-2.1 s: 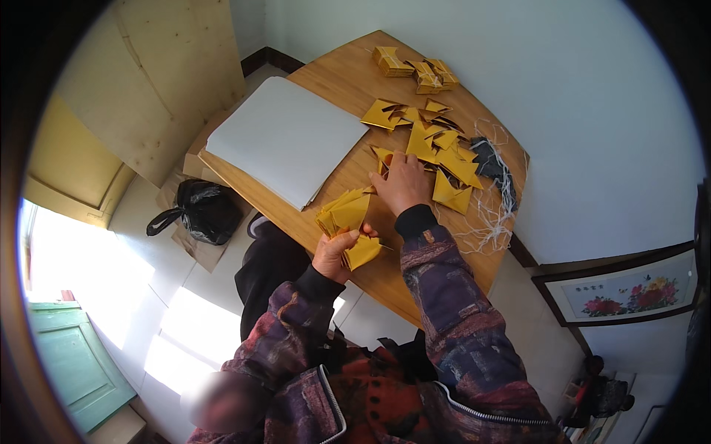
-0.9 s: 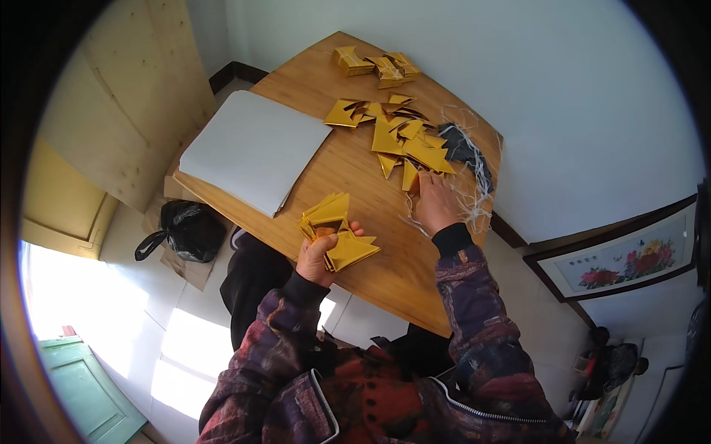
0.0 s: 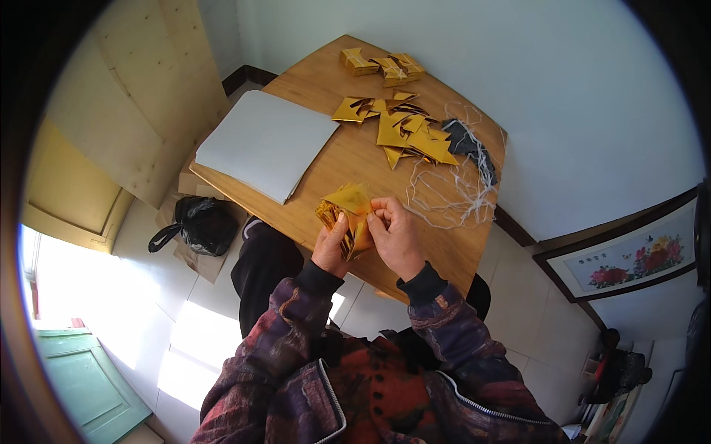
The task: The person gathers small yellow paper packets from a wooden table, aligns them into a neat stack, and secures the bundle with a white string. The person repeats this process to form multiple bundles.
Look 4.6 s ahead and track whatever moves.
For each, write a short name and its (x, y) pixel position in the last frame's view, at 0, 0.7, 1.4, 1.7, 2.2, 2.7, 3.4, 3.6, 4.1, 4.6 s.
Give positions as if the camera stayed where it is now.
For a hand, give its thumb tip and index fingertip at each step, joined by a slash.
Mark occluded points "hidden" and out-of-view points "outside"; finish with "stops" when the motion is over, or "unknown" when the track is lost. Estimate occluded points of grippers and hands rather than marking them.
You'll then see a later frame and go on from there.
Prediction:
stack of yellow paper packets: (344, 218) (336, 206) (353, 183) (355, 181) (346, 164) (346, 171) stops
yellow paper packet: (431, 145) (431, 145) (428, 144) (445, 138) hidden hidden hidden hidden hidden hidden
yellow paper packet: (391, 131) (391, 131) (391, 131) (391, 131) (391, 131) (391, 134) (362, 166) hidden hidden hidden
yellow paper packet: hidden hidden hidden hidden (388, 148) (388, 148) (388, 148) (390, 150) (401, 134) (375, 151)
left hand: (342, 215)/(356, 205) (332, 212)/(354, 203) (356, 179)/(362, 177) (361, 172)/(368, 173) (358, 165)/(368, 163) (352, 163)/(359, 164) (360, 171)/(368, 166) (356, 172)/(361, 163) stops
right hand: (370, 215)/(372, 207) (349, 227)/(353, 221) (430, 159)/(434, 143) (451, 146)/(453, 142) (362, 182)/(363, 162) (391, 152)/(400, 131) (377, 204)/(368, 177) (405, 171)/(396, 149) (411, 145)/(405, 140) (385, 166)/(394, 155)

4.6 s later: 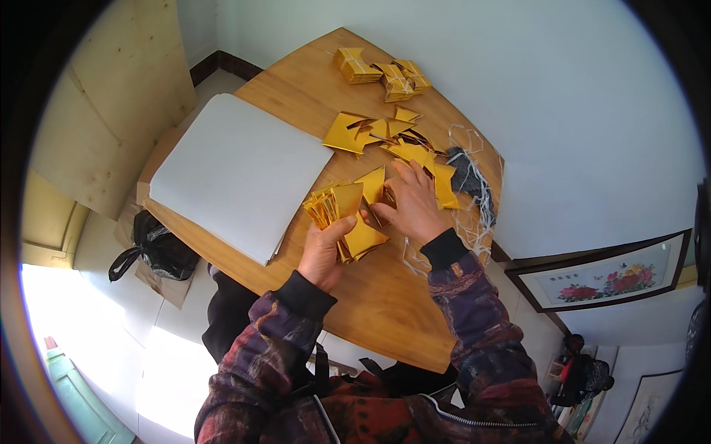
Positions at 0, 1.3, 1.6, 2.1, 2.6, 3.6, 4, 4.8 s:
yellow paper packet: (373, 189) (365, 207) hidden hidden hidden hidden hidden hidden
yellow paper packet: hidden (414, 187) (414, 187) (435, 183) (374, 215) hidden hidden hidden
yellow paper packet: (345, 132) (345, 132) (345, 132) (345, 132) (345, 132) (345, 132) (412, 168) (358, 221)
white string: (413, 262) hidden (387, 208) (407, 253) stops
left hand: (351, 218)/(355, 201) (371, 228)/(365, 203) (344, 222)/(345, 198) (342, 222)/(342, 199) (350, 225)/(354, 199) stops
right hand: (382, 204)/(392, 190) (369, 218)/(377, 211) (382, 219)/(390, 214) (431, 192)/(439, 178) (383, 216)/(377, 208) (353, 153)/(341, 128) (434, 164)/(425, 156) (364, 209)/(364, 196)

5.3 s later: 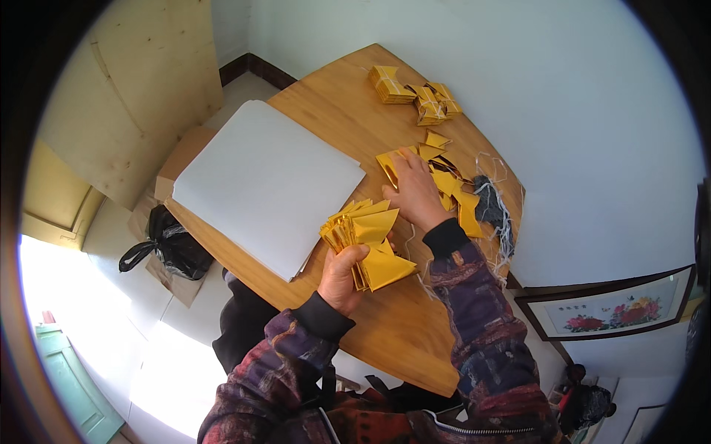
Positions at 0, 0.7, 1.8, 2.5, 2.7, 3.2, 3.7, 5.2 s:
yellow paper packet: (392, 165) (384, 237) hidden hidden hidden hidden hidden hidden
yellow paper packet: (469, 214) (469, 214) (467, 210) (410, 235) (388, 237) hidden hidden hidden
yellow paper packet: hidden hidden hidden hidden hidden hidden (419, 176) (437, 200)
white string: (434, 284) (434, 284) (434, 284) (415, 267) (410, 262) (399, 252) (419, 273) (427, 280)
right hand: (394, 184)/(397, 157) (412, 255)/(399, 242) (458, 221)/(472, 203) (411, 261)/(428, 223) (377, 260)/(397, 224) (408, 234)/(421, 202) (441, 200)/(438, 185) (443, 215)/(443, 197)

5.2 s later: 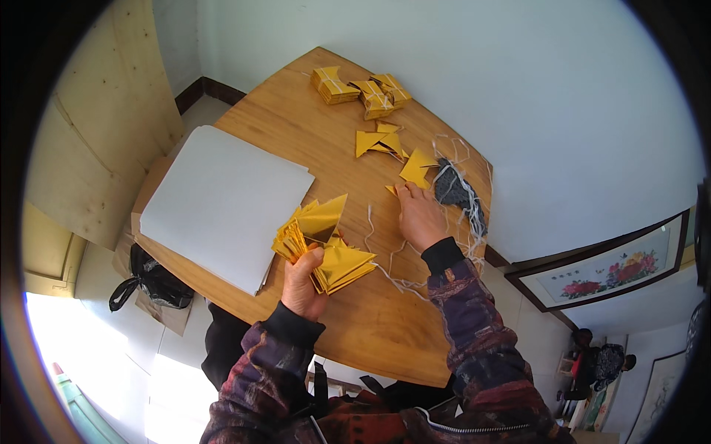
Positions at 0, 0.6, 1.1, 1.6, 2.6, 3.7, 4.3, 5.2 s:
yellow paper packet: (397, 191) (398, 193) (411, 199) (401, 207) (336, 226) hidden hidden hidden
yellow paper packet: (418, 168) (418, 168) (418, 168) (418, 168) (418, 168) (409, 169) (420, 163) (344, 229)
white string: (389, 273) (389, 273) (389, 273) (389, 273) (366, 231) (385, 270) (388, 273) (390, 266)
left hand: (319, 251)/(324, 226) (323, 251)/(326, 229) (322, 249)/(326, 229) (326, 246)/(328, 225) (321, 244)/(324, 224) (316, 248)/(320, 225) (318, 245)/(323, 227) (340, 248)/(336, 232)
right hand: (405, 205)/(402, 187) (404, 205)/(402, 197) (438, 183)/(436, 161) (430, 204)/(424, 187) (369, 262)/(374, 242) (395, 196)/(402, 173) (434, 183)/(432, 166) (362, 278)/(353, 256)

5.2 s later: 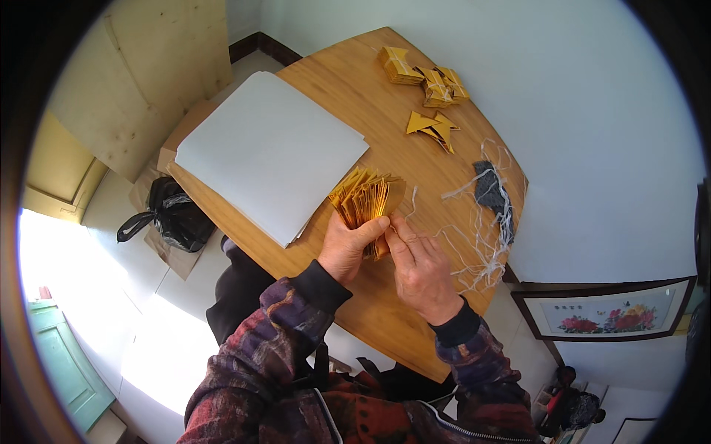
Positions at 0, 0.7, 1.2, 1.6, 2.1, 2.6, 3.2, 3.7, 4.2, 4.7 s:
stack of yellow paper packets: (366, 206) (417, 260) (434, 321) (428, 310) (403, 292) (411, 300) (399, 300) (416, 308) (409, 301) (401, 303)
left hand: (383, 219)/(381, 203) (411, 282)/(415, 240) (420, 365)/(426, 269) (400, 354)/(409, 273) (397, 317)/(402, 256) (395, 312)/(408, 280) (386, 312)/(397, 278) (393, 319)/(398, 282) (394, 325)/(397, 274) (392, 326)/(388, 266)
right hand: (397, 254)/(394, 230) (421, 301)/(414, 260) (412, 366)/(413, 319) (416, 332)/(436, 299) (415, 304)/(421, 281) (419, 318)/(436, 280) (417, 317)/(423, 302) (419, 340)/(457, 287) (408, 331)/(439, 279) (392, 334)/(435, 281)

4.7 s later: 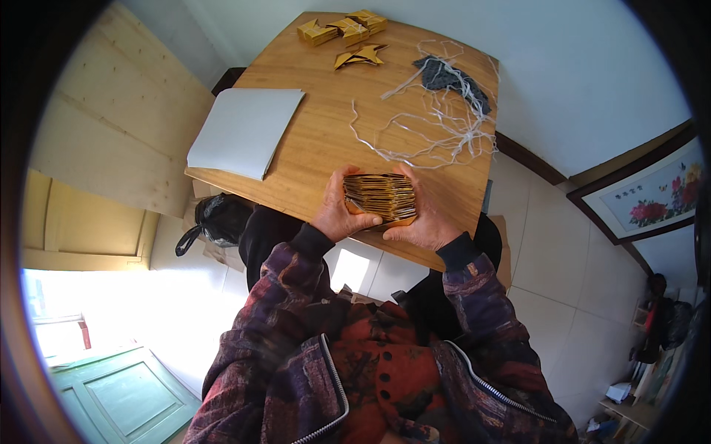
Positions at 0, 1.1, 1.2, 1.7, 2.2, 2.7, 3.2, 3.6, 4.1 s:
stack of yellow paper packets: (380, 198) (382, 195) (382, 195) (383, 194) (366, 192) (369, 190) (365, 189) stops
left hand: (380, 223)/(357, 170) (376, 222)/(357, 172) (376, 218)/(358, 170) (379, 213)/(362, 182) (381, 213)/(359, 178) (358, 176)/(351, 159) (353, 173)/(357, 164) (373, 208)/(353, 169) (371, 210)/(357, 181)
right hand: (387, 233)/(401, 166) (382, 224)/(394, 176) (382, 221)/(395, 177) (388, 219)/(397, 167) (383, 197)/(377, 164) (381, 192)/(376, 168) (379, 198)/(375, 165) (379, 193)/(376, 168) (381, 195)/(376, 171)

